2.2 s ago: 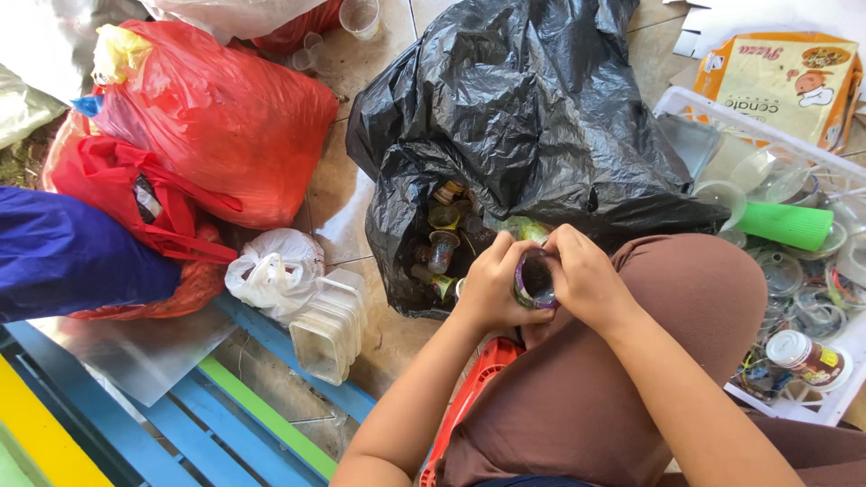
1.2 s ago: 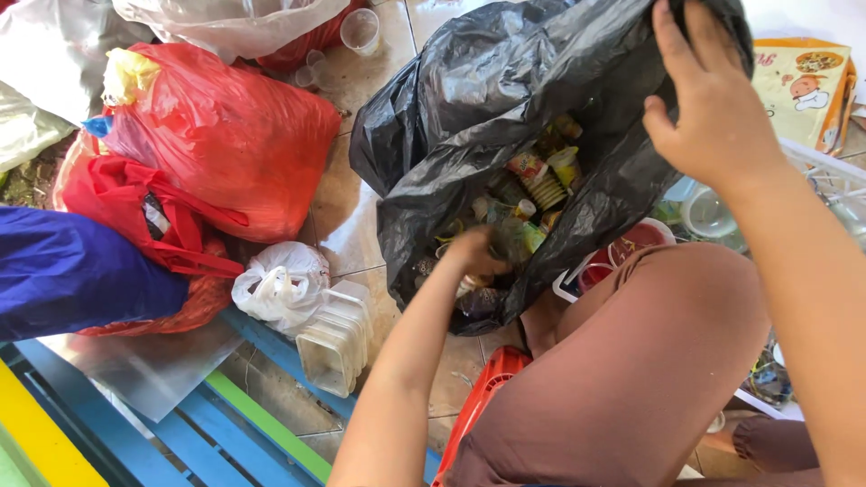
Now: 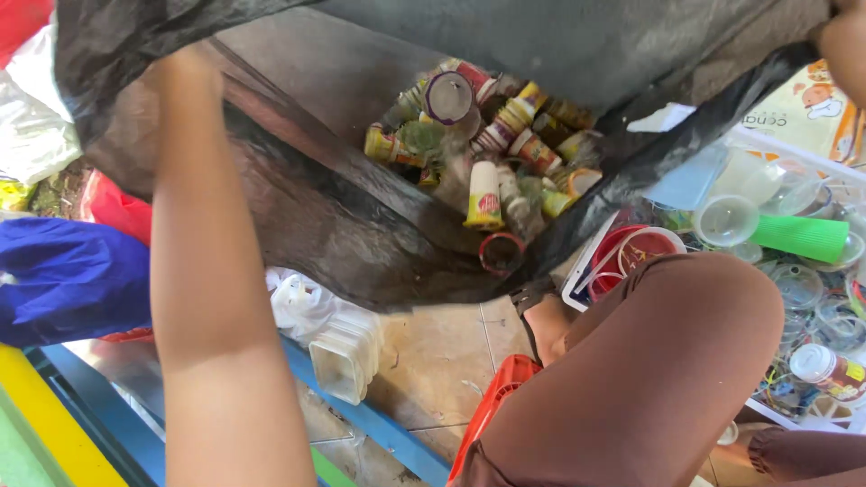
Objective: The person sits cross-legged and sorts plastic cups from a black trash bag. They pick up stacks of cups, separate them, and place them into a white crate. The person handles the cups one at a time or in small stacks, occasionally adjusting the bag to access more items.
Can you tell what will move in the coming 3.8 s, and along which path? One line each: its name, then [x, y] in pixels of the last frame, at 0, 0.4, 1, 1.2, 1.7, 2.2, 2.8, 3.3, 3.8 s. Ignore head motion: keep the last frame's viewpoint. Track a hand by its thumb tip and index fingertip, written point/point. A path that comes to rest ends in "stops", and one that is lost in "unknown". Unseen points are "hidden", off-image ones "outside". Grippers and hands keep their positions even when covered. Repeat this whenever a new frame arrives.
black trash bag: [433, 149] [497, 153] [529, 165] [520, 163] stops
stack of printed plastic cups: hidden hidden hidden hidden [482, 252] [443, 252] [462, 206] [573, 298] [622, 329]
left hand: [263, 55]/[274, 57] [333, 111]/[344, 111] [439, 146]/[453, 144] [503, 208]/[482, 207] [498, 232]/[470, 231] [460, 276]/[425, 244] [513, 256]/[484, 199] [547, 317]/[564, 268] [615, 387]/[628, 277]
right hand: [806, 62]/[782, 7] [819, 76]/[809, 26] [645, 201]/[612, 153] [599, 240]/[572, 198] [652, 308]/[632, 278] [662, 303]/[644, 265] [728, 357]/[710, 328] [589, 349]/[613, 272] [625, 356]/[659, 306]

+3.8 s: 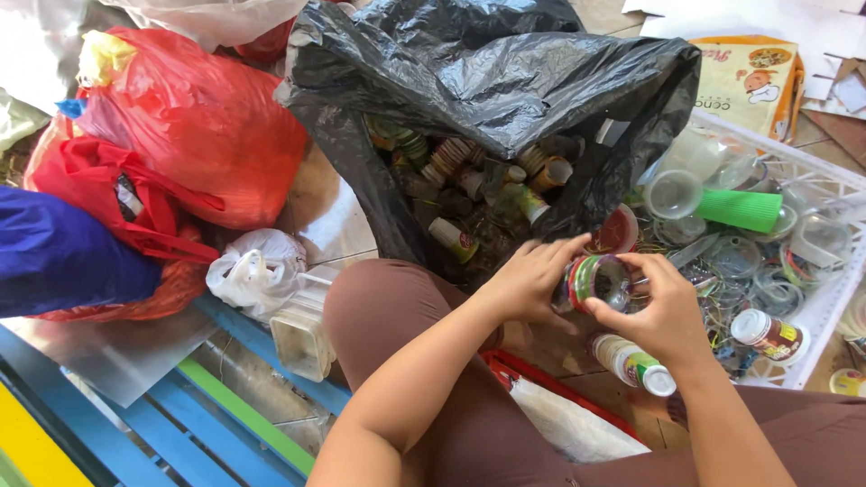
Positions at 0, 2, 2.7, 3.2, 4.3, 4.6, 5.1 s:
stack of printed plastic cups: [585, 281] [535, 294] [554, 246] [562, 249] [577, 270] [581, 275] [585, 279]
left hand: [578, 337]/[590, 231] [583, 288]/[574, 266] [573, 286]/[543, 197] [575, 284]/[564, 226] [580, 305]/[584, 237] [586, 310]/[592, 248] [587, 311]/[591, 253]

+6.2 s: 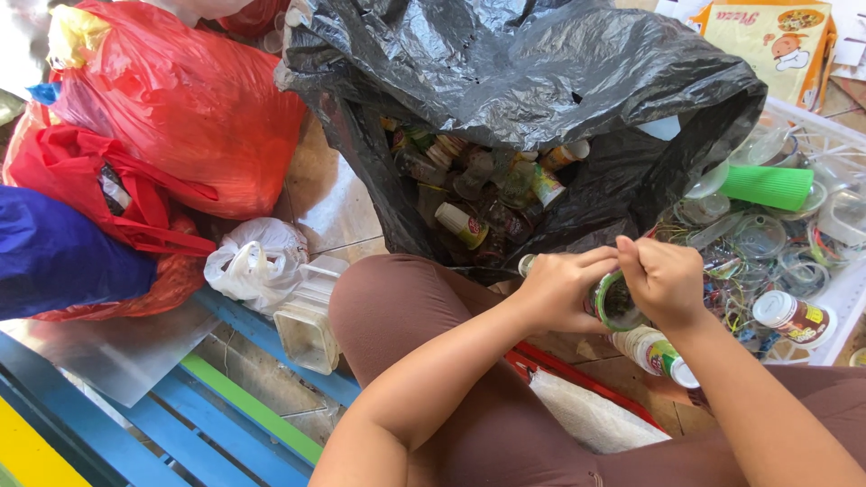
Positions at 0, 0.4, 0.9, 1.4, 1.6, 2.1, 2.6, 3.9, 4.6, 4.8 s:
stack of printed plastic cups: [604, 294] [604, 294] [582, 285] [615, 300] [618, 301] [621, 308] [620, 309] [600, 301] [597, 314] [596, 313]
left hand: [624, 330]/[616, 271] [614, 326]/[612, 271] [608, 314]/[608, 268] [652, 336]/[660, 287] [666, 322]/[659, 277] [649, 340]/[643, 277] [656, 337]/[646, 288] [634, 307]/[630, 298] [623, 307]/[615, 305] [623, 307]/[612, 305]
right hand: [614, 234]/[640, 277] [616, 252]/[626, 263] [614, 322]/[629, 273] [668, 341]/[675, 287] [675, 330]/[678, 277] [652, 323]/[644, 319] [660, 312]/[649, 321] [639, 309]/[627, 301] [623, 331]/[616, 323] [623, 329]/[614, 320]

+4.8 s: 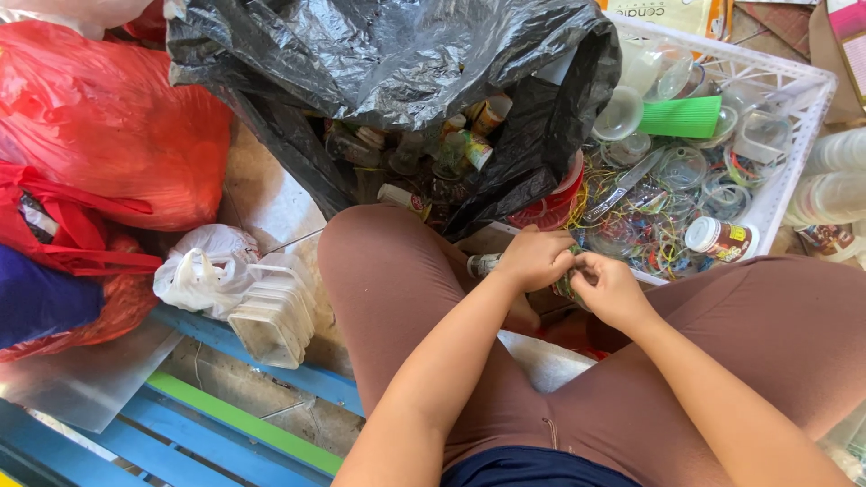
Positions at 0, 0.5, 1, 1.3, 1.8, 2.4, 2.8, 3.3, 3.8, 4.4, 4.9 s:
stack of printed plastic cups: [548, 266] [587, 236] [646, 222] [651, 218] [653, 223] [682, 213] [772, 201] [650, 205] [720, 193] [633, 205] [627, 208]
white printed cup: hidden hidden hidden hidden hidden [623, 247] [573, 271] hidden hidden hidden hidden
yellow plastic cup: hidden hidden hidden hidden hidden hidden [721, 216] [600, 229] [569, 252] [436, 212] [436, 212]
left hand: [571, 256]/[563, 256] [546, 270]/[539, 219] [606, 278]/[594, 202] [620, 280]/[610, 207] [623, 286]/[626, 237] [612, 278]/[602, 254] [562, 309]/[563, 291] [596, 268]/[577, 193] [570, 292]/[563, 249] [608, 273]/[588, 214] [583, 257]/[569, 210]
right hand: [574, 278]/[566, 270] [642, 229]/[628, 217] [589, 246]/[627, 211] [601, 234]/[637, 206] [615, 229]/[645, 210] [665, 217]/[677, 204] [793, 204]/[768, 168] [623, 215]/[648, 186] [716, 199]/[692, 169] [623, 217]/[628, 186] [616, 226]/[654, 176]

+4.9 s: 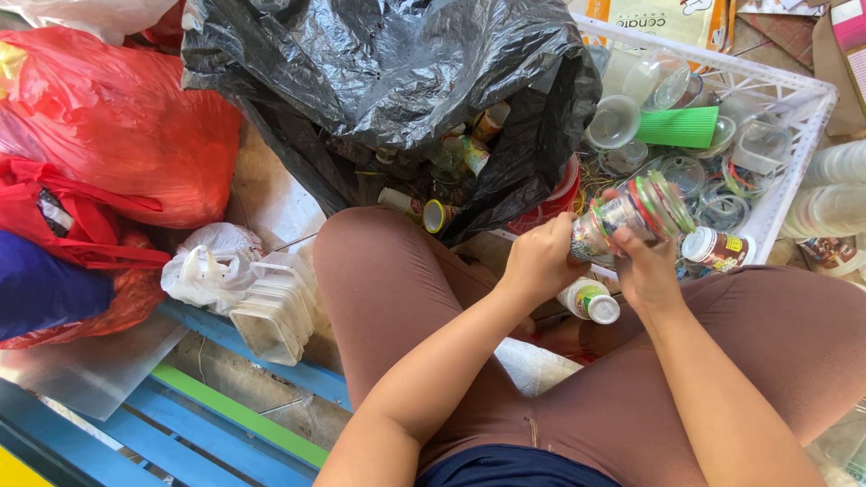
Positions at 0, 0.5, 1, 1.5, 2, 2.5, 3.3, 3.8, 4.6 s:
stack of printed plastic cups: [631, 219] [600, 239] [594, 243] [592, 244] [591, 244] [593, 252] [591, 291] [634, 236] [600, 232]
clear cup with green rim: hidden hidden hidden hidden hidden hidden [559, 267] [462, 246] [530, 229]
left hand: [586, 267]/[572, 219] [547, 225]/[560, 201] [552, 225]/[563, 210] [547, 217]/[559, 218] [546, 220]/[556, 223] [548, 228]/[558, 233] [553, 239]/[561, 242] [459, 284]/[466, 239] [548, 265]/[523, 222]
right hand: [619, 237]/[658, 187] [595, 268]/[611, 212] [587, 262]/[598, 212] [584, 258]/[589, 218] [585, 259]/[590, 222] [580, 261]/[589, 231] [585, 320]/[602, 283] [640, 275]/[667, 232] [590, 251]/[622, 234]

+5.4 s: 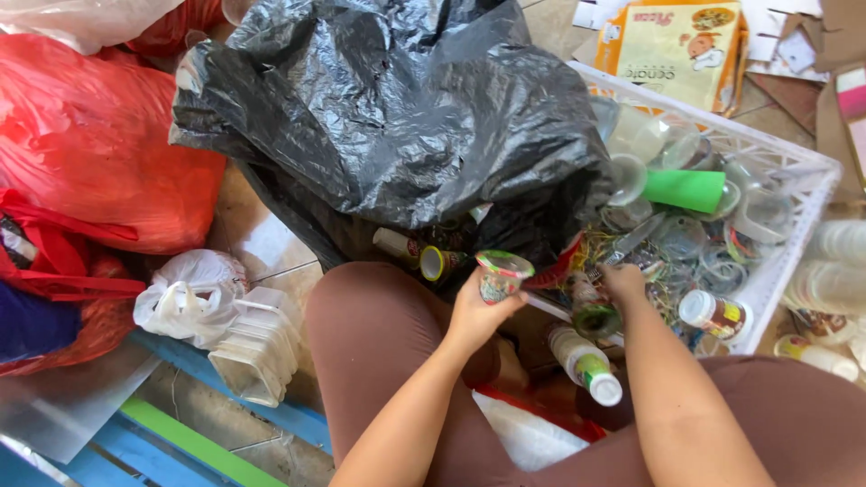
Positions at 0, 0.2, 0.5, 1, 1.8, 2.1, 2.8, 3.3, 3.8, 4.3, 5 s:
clear cup with green rim: [501, 276] [509, 278] [514, 282] [510, 276] [469, 279] [477, 282] [477, 275] [481, 285] [480, 276] [480, 274] [533, 313]
kitchen knife: [632, 241] [625, 236] [621, 230] [637, 233] outside outside outside outside outside [636, 315] [589, 467]
left hand: [530, 299]/[509, 279] [529, 299]/[515, 282] [532, 302]/[519, 284] [531, 304]/[514, 290] [474, 288]/[481, 265] [484, 289]/[487, 272] [488, 294]/[481, 267] [484, 315]/[475, 265] [485, 302]/[470, 260] [496, 298]/[472, 259] [536, 346]/[528, 292]
right hand: [599, 268]/[605, 282] [594, 270]/[610, 283] [591, 264]/[610, 274] [623, 240]/[629, 251] [600, 342]/[595, 318] [595, 340]/[590, 318] [593, 333]/[589, 312] [613, 346]/[607, 325] [604, 350]/[598, 326] [631, 298]/[633, 282] [560, 336]/[564, 318]

